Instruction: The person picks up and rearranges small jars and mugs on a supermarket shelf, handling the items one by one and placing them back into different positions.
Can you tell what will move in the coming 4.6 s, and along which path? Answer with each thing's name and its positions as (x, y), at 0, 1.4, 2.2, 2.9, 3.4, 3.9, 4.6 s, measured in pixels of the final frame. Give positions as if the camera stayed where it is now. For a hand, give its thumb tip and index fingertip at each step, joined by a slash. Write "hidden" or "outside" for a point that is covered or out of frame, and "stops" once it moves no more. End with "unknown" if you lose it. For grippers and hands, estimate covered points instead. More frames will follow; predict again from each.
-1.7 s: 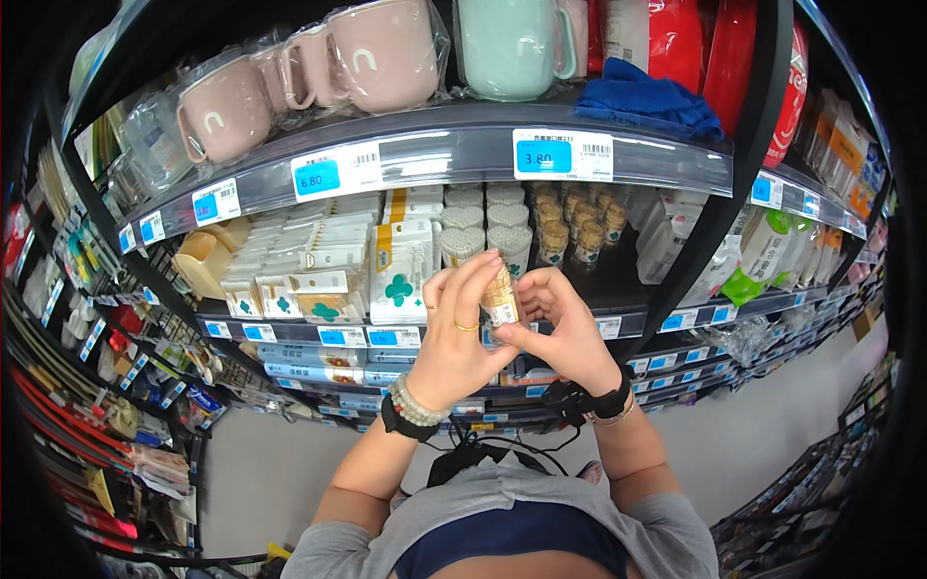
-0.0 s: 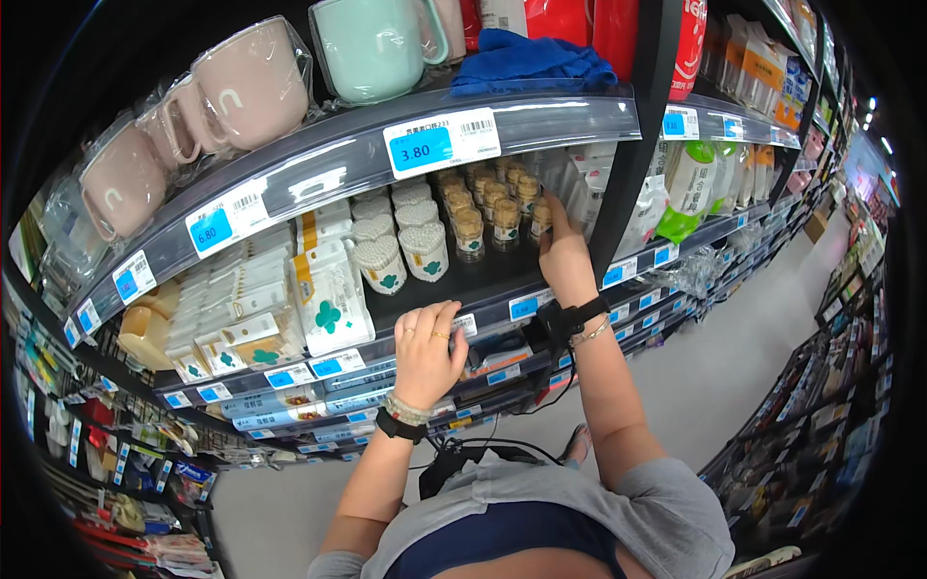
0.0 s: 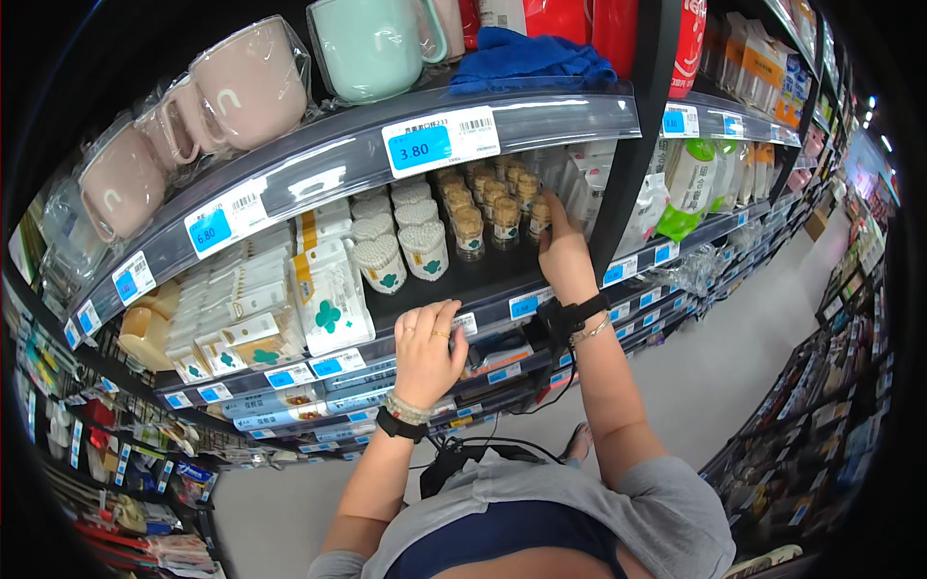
small toothpick jar: hidden hidden hidden hidden (242, 258) (428, 299) (528, 242)
right hand: (548, 233)/(548, 189) (544, 242)/(538, 229) (551, 238)/(546, 235) (543, 236)/(540, 233) (545, 234)/(542, 228) (479, 291)/(479, 244) (523, 252)/(537, 205)

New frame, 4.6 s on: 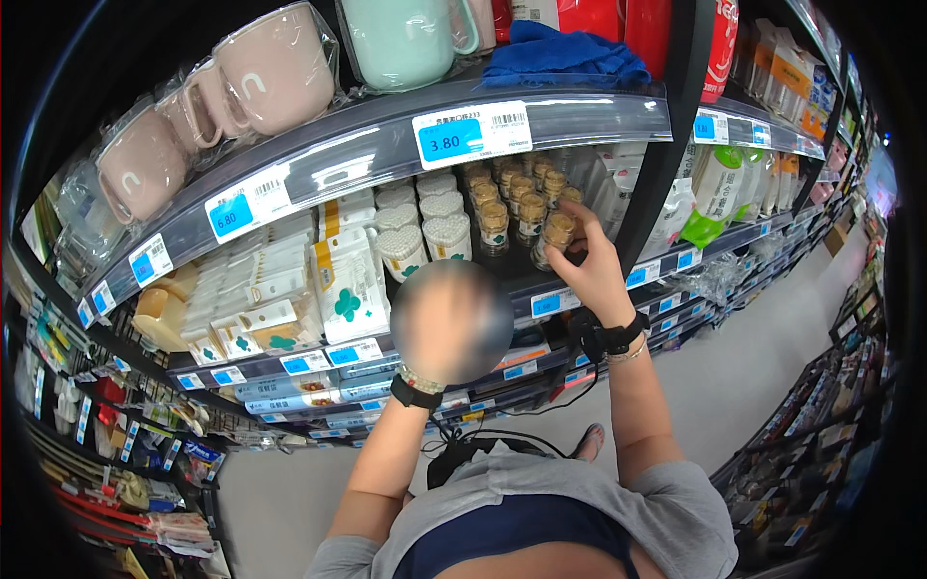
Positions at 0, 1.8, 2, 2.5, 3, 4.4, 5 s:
pink mug in plastic wrap: (142, 166) (142, 166) (142, 166) (142, 166) (144, 167) (195, 296) (220, 264)
left hand: (479, 292)/(471, 289) (482, 320)/(474, 289) (486, 316)/(477, 284) (500, 306)/(497, 297) (177, 175)/(109, 155) (209, 311)/(204, 311) (217, 257)/(218, 272)
right hand: (548, 250)/(564, 204) (603, 224)/(608, 201) (609, 95)/(609, 64) (552, 57)/(571, 60) (552, 55)/(570, 60) (555, 59)/(571, 68) (555, 62)/(570, 71)

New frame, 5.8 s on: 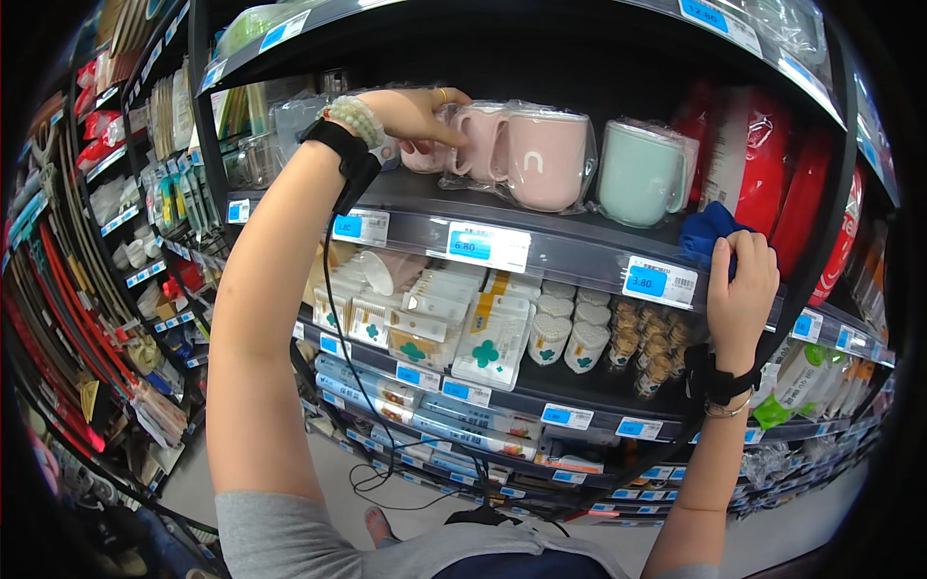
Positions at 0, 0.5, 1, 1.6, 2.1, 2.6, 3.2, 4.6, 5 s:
pair of wrapped pink mugs: (461, 142) (460, 117) (342, 131) (489, 283) hidden hidden hidden hidden hidden
pair of wrapped pink mugs: (546, 159) (546, 159) (546, 159) (546, 159) (546, 159) (546, 159) (523, 145) (386, 156) (420, 348)
left hand: (459, 138)/(458, 99) (469, 131)/(446, 95) (340, 204)/(315, 163) (464, 306)/(473, 276) (442, 240)/(435, 227) (492, 352)/(487, 328) (530, 151)/(505, 118) (387, 278)/(337, 141) (400, 429)/(395, 372)

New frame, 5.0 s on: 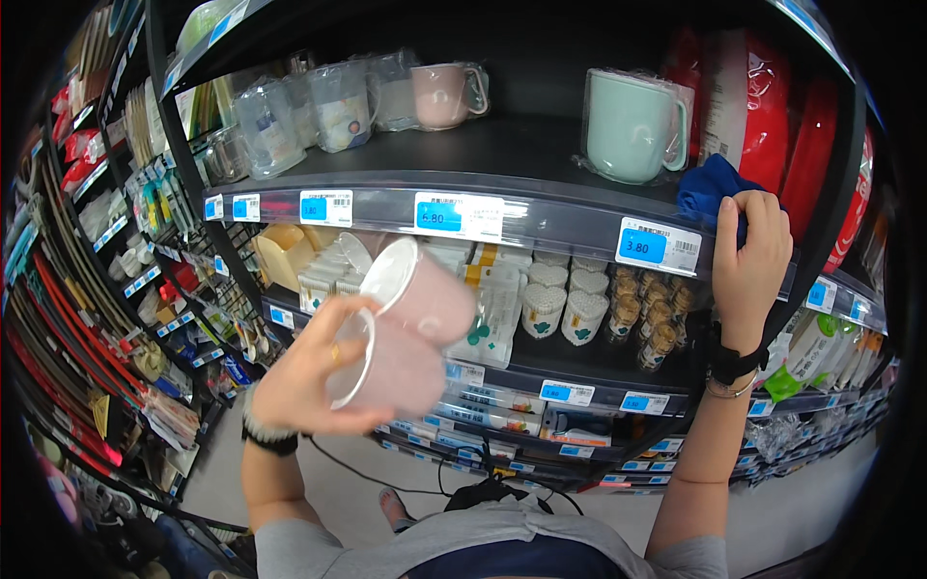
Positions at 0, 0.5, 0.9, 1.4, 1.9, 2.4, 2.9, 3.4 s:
pair of wrapped pink mugs: (403, 330) (389, 240) hidden hidden hidden hidden hidden hidden
pink and mint mug pair: (440, 96) (440, 96) (440, 96) (440, 96) (440, 96) (440, 96) (462, 105) (501, 88)
left hand: (385, 417)/(375, 358) (452, 213)/(459, 197) (491, 214)/(494, 194) (582, 257)/(590, 235) (621, 254)/(624, 210) (462, 78)/(460, 62) (457, 105)/(471, 80) (462, 70)/(480, 45)

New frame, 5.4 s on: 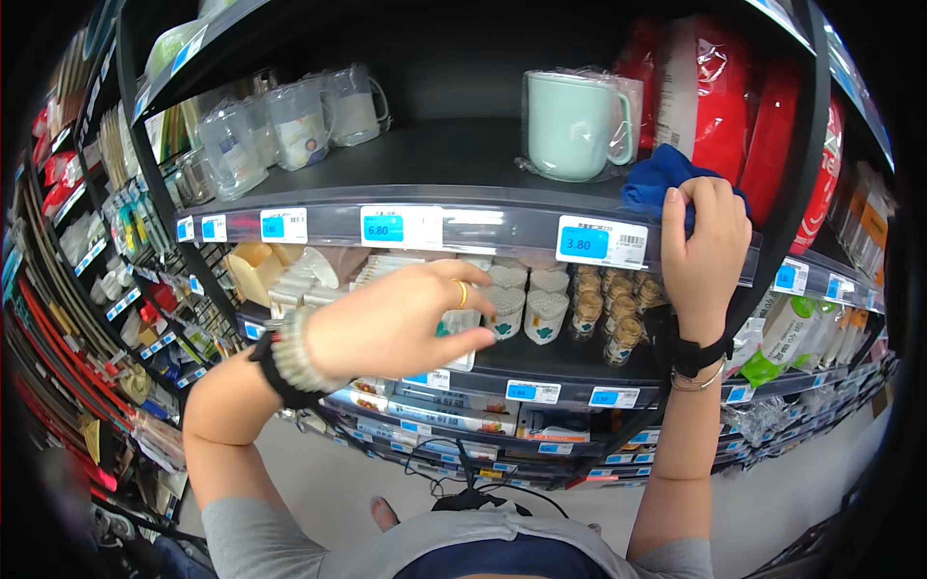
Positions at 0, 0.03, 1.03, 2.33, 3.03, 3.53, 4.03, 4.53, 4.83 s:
mint mug paired with a pink mug: (569, 126) (569, 126) (557, 132) (471, 309) (591, 295) (602, 273) (599, 275) stops
left hand: (465, 319)/(453, 307) (485, 322)/(476, 308) (597, 114)/(576, 68) (468, 324)/(464, 297) (629, 253)/(629, 245) (648, 242)/(646, 237) (645, 352)/(610, 340) (593, 98)/(584, 78) (565, 88)/(573, 80)

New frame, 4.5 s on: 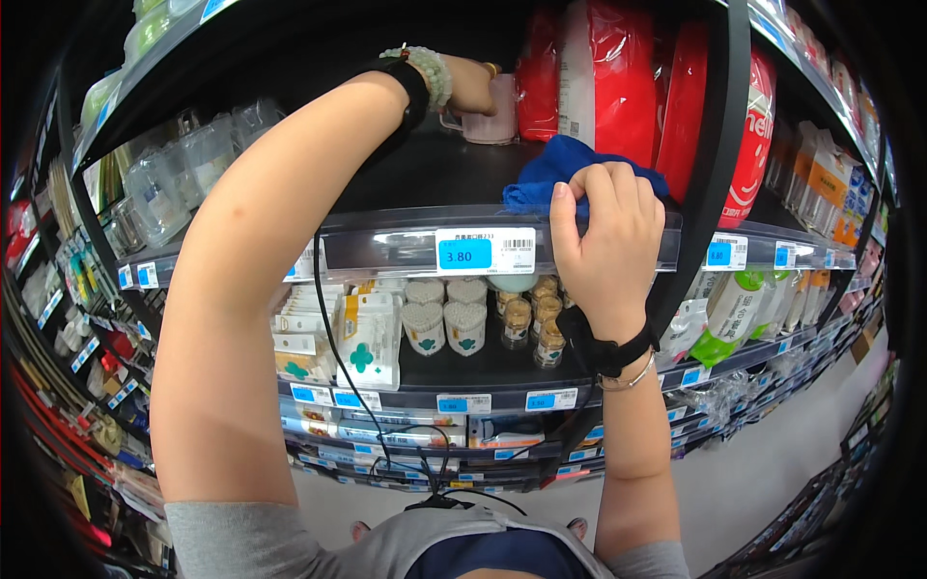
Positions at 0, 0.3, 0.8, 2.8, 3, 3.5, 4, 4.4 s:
pink ribbed mug in plastic wrap: (490, 110) (472, 110) (334, 400) (404, 295) stops
blue cleaning cloth: (561, 174) (561, 174) (561, 174) (503, 134) (488, 136) (279, 196) (444, 178) (411, 171)
left hand: (491, 100)/(483, 80) (456, 95)/(466, 85) (285, 442)/(262, 431) (271, 234)/(263, 228) (275, 232)/(267, 227) (265, 234)/(262, 231) stops
right hand: (560, 192)/(579, 199) (562, 190)/(579, 195) (563, 187)/(580, 199) (479, 142)/(479, 133) (455, 146)/(460, 134) (264, 207)/(281, 206) (451, 174)/(482, 188) (398, 175)/(399, 171)

